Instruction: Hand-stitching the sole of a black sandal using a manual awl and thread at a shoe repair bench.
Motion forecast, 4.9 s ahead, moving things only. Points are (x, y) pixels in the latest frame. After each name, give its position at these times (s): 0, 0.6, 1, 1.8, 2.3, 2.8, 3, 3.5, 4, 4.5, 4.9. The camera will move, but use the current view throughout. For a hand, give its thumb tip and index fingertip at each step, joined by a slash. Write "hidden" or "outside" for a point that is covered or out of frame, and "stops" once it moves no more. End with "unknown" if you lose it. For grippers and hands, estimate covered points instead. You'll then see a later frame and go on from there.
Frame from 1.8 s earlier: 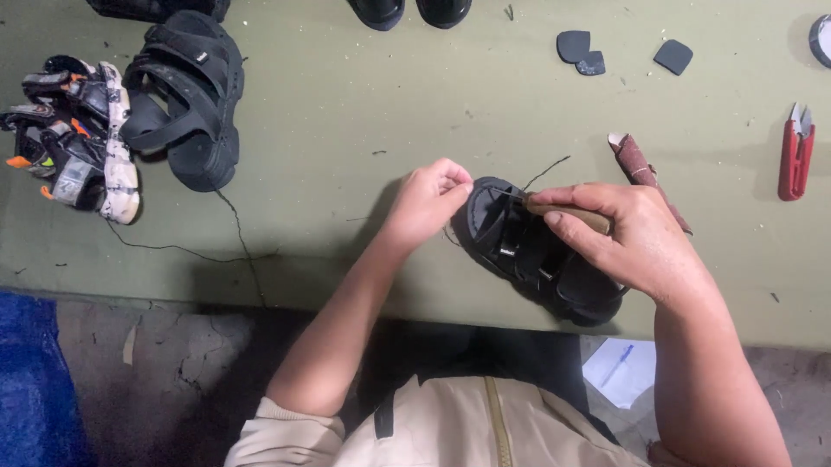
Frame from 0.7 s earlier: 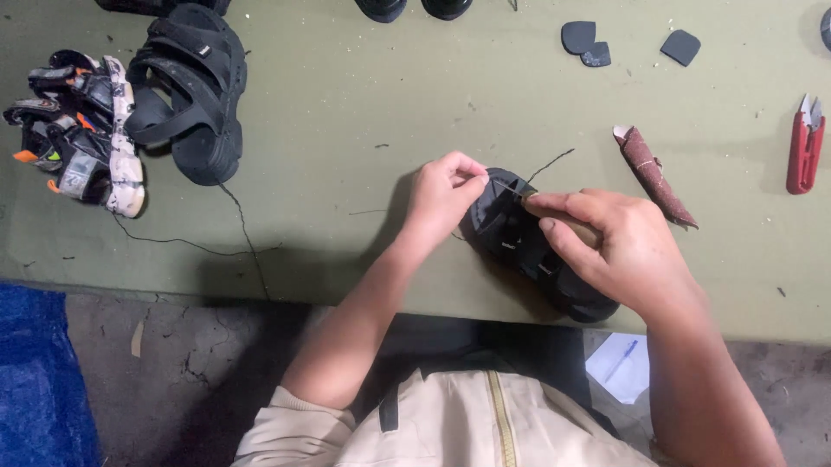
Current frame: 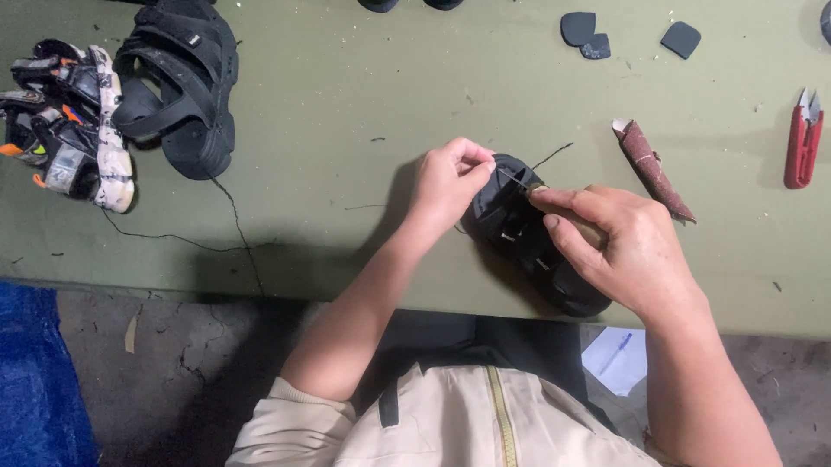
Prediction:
black strap sandal: (534, 237) (531, 237) (534, 232) (530, 227) (522, 229) (524, 229) (525, 229) (516, 223) (524, 225) (536, 227) (536, 227)
wooden-handled awl: (551, 204) (552, 205) (561, 201) (551, 196) (537, 188) (540, 180) (541, 181) (523, 184) (543, 182) (583, 167) (581, 179)
black stitching thread: (539, 165) (541, 164) (550, 160) (549, 162) (540, 163) (553, 155) (554, 156) (551, 157) (558, 154) (455, 204) (447, 192)
left hand: (489, 164)/(490, 167) (490, 163)/(492, 164) (492, 152)/(494, 153) (484, 147)/(486, 141) (477, 150)/(481, 142) (476, 152)/(481, 130) (476, 153)/(477, 131) (471, 151)/(472, 135) (478, 156)/(477, 136) (461, 149)/(466, 138) (446, 150)/(442, 163)
right hand: (556, 219)/(539, 199) (558, 218)/(541, 201) (563, 219)/(549, 196) (545, 215)/(540, 190) (540, 205)/(532, 183) (548, 199)/(540, 174) (552, 203)/(542, 179) (535, 212)/(522, 187) (552, 206)/(555, 174) (592, 196)/(587, 161) (602, 205)/(592, 174)

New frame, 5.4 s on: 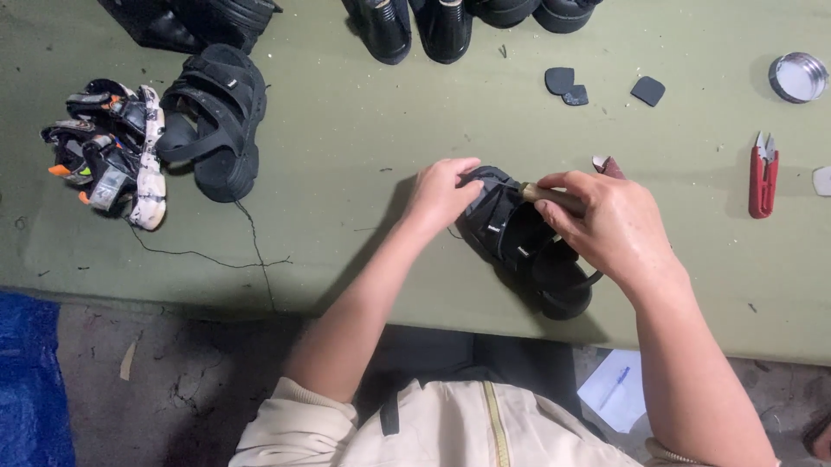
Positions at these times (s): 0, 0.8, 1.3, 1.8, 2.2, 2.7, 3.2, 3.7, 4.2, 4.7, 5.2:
black strap sandal: (525, 244) (531, 233) (527, 228) (528, 227) (529, 226) (524, 227) (523, 225) (522, 226) (521, 226) (528, 224) (528, 224)
wooden-handled awl: (541, 196) (557, 183) (559, 170) (551, 166) (554, 168) (544, 173) (545, 172) (537, 171) (535, 171) (548, 167) (549, 167)
black stitching thread: (454, 233) (484, 159) (463, 212) (488, 155) (501, 158) (468, 152) (490, 159) (463, 160) (464, 159) (479, 153) (484, 152)
left hand: (478, 185)/(478, 164) (491, 164)/(498, 147) (473, 151)/(481, 141) (484, 159)/(492, 153) (482, 152)/(483, 156) (479, 151)/(482, 152) (474, 155)/(479, 157) (471, 161)/(474, 159) (471, 161)/(469, 148) (483, 155)/(486, 144) (480, 158)/(490, 146)
right hand: (545, 204)/(543, 188) (560, 190)/(561, 173) (562, 183)/(559, 163) (560, 179)/(551, 160) (562, 177)/(558, 158) (551, 186)/(549, 164) (551, 182)/(547, 162) (543, 183)/(537, 165) (545, 183)/(536, 164) (555, 176)/(550, 159) (556, 175)/(553, 157)

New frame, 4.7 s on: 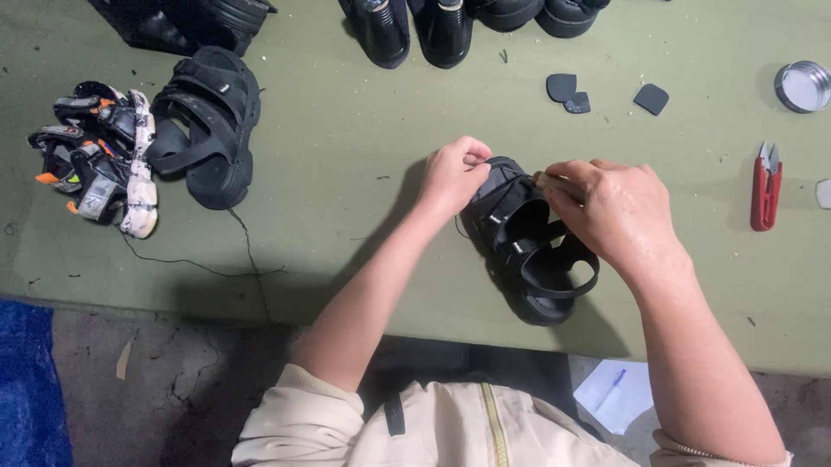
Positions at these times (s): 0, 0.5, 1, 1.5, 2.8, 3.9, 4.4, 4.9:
black strap sandal: (530, 240) (529, 240) (530, 240) (529, 240) (587, 147) (565, 200) stops
wooden-handled awl: (551, 183) (552, 183) (551, 183) (546, 183) (613, 185) (523, 229) stops
black stitching thread: (480, 165) (485, 164) (489, 165) (470, 173) (506, 211) (506, 211) hidden hidden
left hand: (484, 167)/(487, 156) (481, 170)/(492, 158) (486, 169)/(491, 163) (483, 172)/(485, 168) (498, 146)/(490, 115) (482, 179)/(482, 164) (486, 200)/(476, 177) (485, 192)/(476, 188)
right hand: (558, 193)/(553, 174) (559, 192)/(556, 173) (556, 192)/(554, 171) (553, 192)/(549, 173) (630, 203)/(631, 179) (508, 239)/(532, 214) (513, 238)/(533, 214) (507, 241)/(530, 216)

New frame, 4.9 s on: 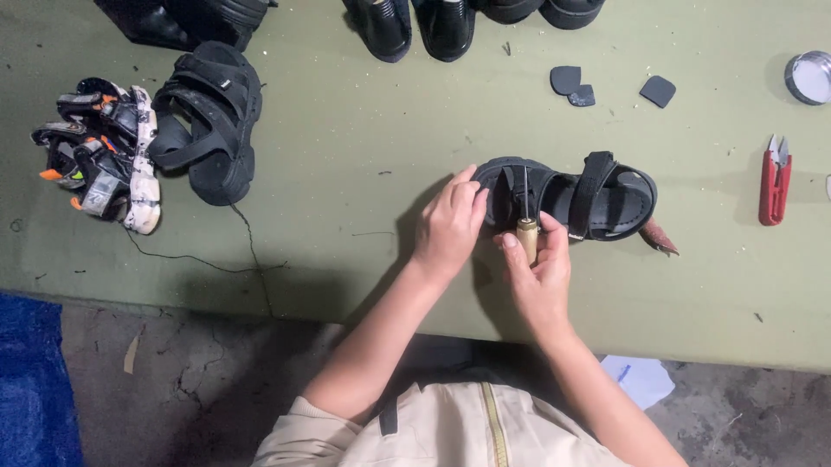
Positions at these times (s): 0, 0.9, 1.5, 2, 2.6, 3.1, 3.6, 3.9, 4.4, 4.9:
black strap sandal: (564, 200) (568, 208) (568, 208) (574, 211) stops
wooden-handled awl: (527, 231) (515, 245) (514, 245) (522, 249) (522, 253) (520, 253) (520, 253) (520, 254) (514, 249) (505, 244)
black stitching thread: hidden (485, 187) (489, 191) (491, 194) (492, 195) (491, 195) (489, 196) (490, 197) (500, 204) (495, 204)
left hand: (486, 190)/(477, 185) (482, 187)/(480, 183) (483, 195)/(483, 190) (485, 197)/(484, 193) (487, 196)/(487, 192) (486, 199)/(485, 195) (484, 200)/(483, 196) (486, 201)/(483, 198) (493, 208)/(492, 207) (490, 206)/(488, 205)
right hand: (508, 239)/(532, 214) (518, 251)/(538, 225) (513, 253)/(541, 224) (523, 258)/(548, 225) (524, 264)/(545, 231) (522, 263)/(538, 235) (522, 264)/(539, 234) (522, 264)/(539, 235) (516, 257)/(531, 239) (509, 250)/(523, 238)

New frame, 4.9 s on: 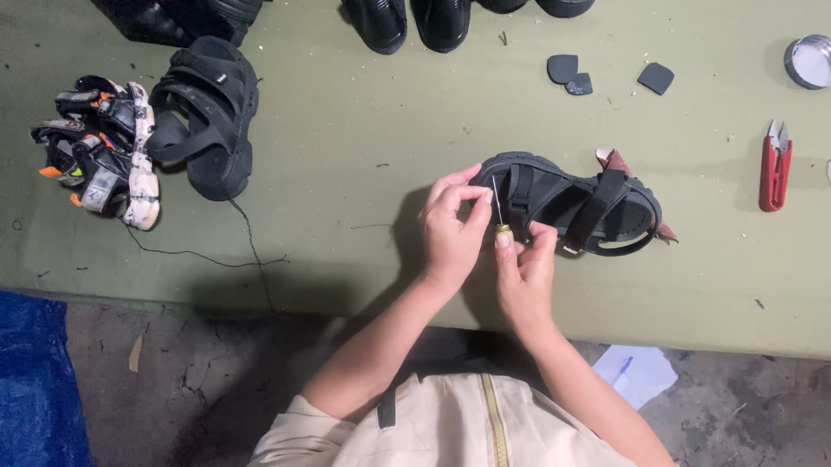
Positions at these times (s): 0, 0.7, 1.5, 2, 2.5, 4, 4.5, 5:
black strap sandal: (566, 204) (562, 206) (564, 208) (566, 211) (566, 206) (535, 190) (506, 168) (503, 168)
wooden-handled awl: (503, 233) (502, 237) (510, 242) (522, 246) (548, 245) (544, 224) (522, 203) (542, 250)
black stitching thread: (491, 192) hidden hidden hidden hidden (476, 189) (448, 189) (436, 198)
left hand: (485, 194)/(484, 194) (482, 194)/(471, 172) (485, 199)/(470, 167) (491, 207)/(488, 170) (485, 209)/(480, 172) (460, 192)/(465, 189) (443, 198)/(448, 199) (422, 207)/(426, 209)
right hand: (506, 240)/(520, 227) (505, 245)/(516, 226) (512, 250)/(526, 220) (514, 257)/(560, 213) (522, 255)/(566, 217) (537, 240)/(539, 222) (523, 214)/(519, 196) (538, 272)/(533, 242)

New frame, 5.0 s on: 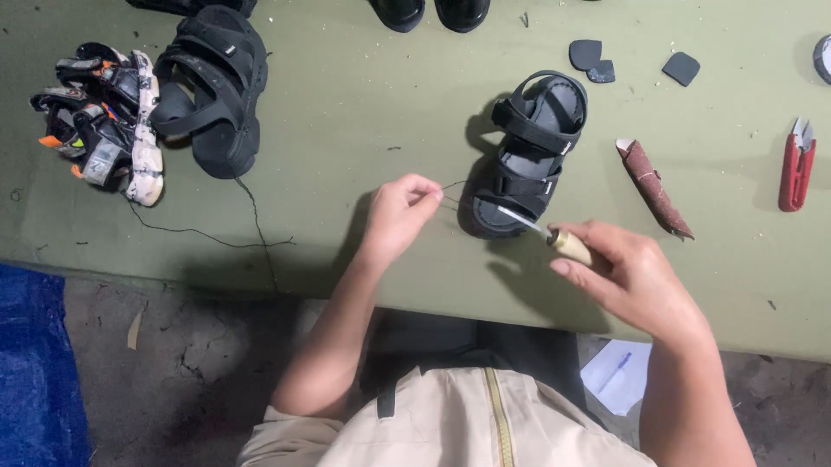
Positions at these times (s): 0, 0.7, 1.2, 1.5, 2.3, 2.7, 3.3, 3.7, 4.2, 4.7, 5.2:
black strap sandal: (527, 156) (529, 140) (517, 141) (517, 141) (528, 152) stops
wooden-handled awl: (564, 243) (556, 243) (526, 221) (515, 207) (560, 209) (572, 215) (600, 231) (603, 229) (593, 222) (587, 223) (583, 222)
black stitching thread: (452, 185) (427, 153) (403, 122) (366, 92) (386, 121) (394, 136) (397, 150) stops
left hand: (438, 194)/(442, 196) (456, 180)/(473, 150) (360, 96)/(364, 54) (415, 162)/(420, 150) (470, 215)/(473, 195) (481, 223)/(485, 210) (490, 223)/(491, 217) (491, 222)/(493, 216) (489, 219)/(493, 213) stops
right hand: (559, 265)/(553, 234) (567, 263)/(563, 243) (536, 237)/(532, 219) (520, 227)/(517, 204) (564, 216)/(601, 188) (568, 218)/(602, 193) (635, 229)/(627, 218) (650, 225)/(636, 213) (606, 222)/(618, 208) (599, 222)/(614, 209) (596, 222)/(611, 210)

